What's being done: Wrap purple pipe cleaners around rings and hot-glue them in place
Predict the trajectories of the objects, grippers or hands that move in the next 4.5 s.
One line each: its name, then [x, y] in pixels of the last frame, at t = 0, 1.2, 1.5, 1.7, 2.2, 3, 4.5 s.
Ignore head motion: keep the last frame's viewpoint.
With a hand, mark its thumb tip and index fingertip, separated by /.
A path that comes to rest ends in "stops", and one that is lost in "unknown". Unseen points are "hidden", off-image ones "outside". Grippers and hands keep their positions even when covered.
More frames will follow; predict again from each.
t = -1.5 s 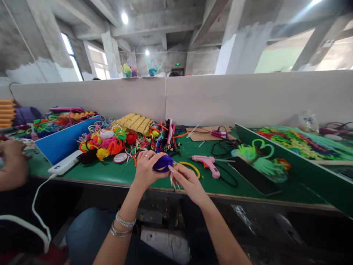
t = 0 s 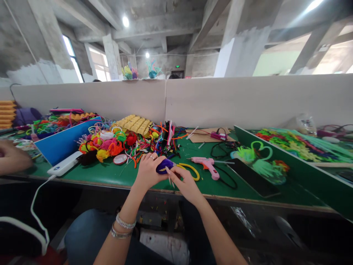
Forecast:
purple pipe-cleaner ball with yellow core: [164, 166] [164, 165] [163, 165] [163, 165] [163, 167] [164, 169] [163, 159]
left hand: [169, 171]/[165, 160] [172, 167]/[163, 157] [172, 168]/[162, 157] [172, 168]/[162, 157] [170, 168]/[162, 158] [167, 170]/[163, 160] [168, 161]/[164, 153]
right hand: [167, 170]/[171, 181] [171, 169]/[172, 179] [170, 169]/[172, 178] [170, 169]/[173, 178] [171, 168]/[174, 179] [171, 169]/[175, 180] [179, 166]/[180, 159]

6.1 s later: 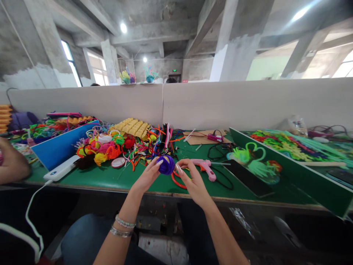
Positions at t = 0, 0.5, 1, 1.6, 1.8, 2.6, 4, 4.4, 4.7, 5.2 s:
purple pipe-cleaner ball with yellow core: [166, 165] [162, 166] [163, 167] [164, 165] [164, 164] [171, 172] [153, 156] [155, 156] [155, 157] [158, 158]
left hand: [161, 162]/[164, 158] [159, 172]/[161, 156] [158, 172]/[162, 158] [158, 166]/[162, 156] [157, 161]/[163, 156] [165, 161]/[171, 161] [146, 153]/[157, 162] [147, 153]/[160, 161] [148, 153]/[160, 162] [152, 154]/[163, 161]
right hand: [178, 168]/[176, 167] [170, 176]/[170, 165] [169, 179]/[171, 167] [171, 176]/[172, 168] [183, 166]/[181, 162] [174, 181]/[174, 163] [203, 167]/[212, 167] [203, 166]/[214, 167] [203, 167]/[212, 167] [200, 168]/[211, 168]

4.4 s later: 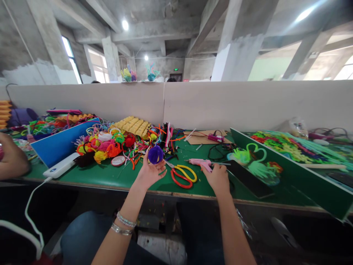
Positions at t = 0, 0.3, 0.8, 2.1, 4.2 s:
purple pipe-cleaner ball with yellow core: [156, 155] [156, 156] [159, 157] [158, 156] [167, 169]
right hand: [203, 166]/[214, 167] [204, 167]/[213, 167] [200, 168]/[212, 168] [201, 169]/[210, 168] [173, 175]/[169, 161]

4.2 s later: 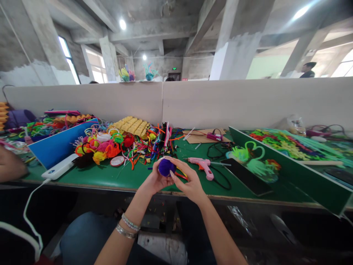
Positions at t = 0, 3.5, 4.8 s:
right hand: [171, 175]/[167, 160] [167, 167]/[165, 157] [165, 172]/[161, 160]

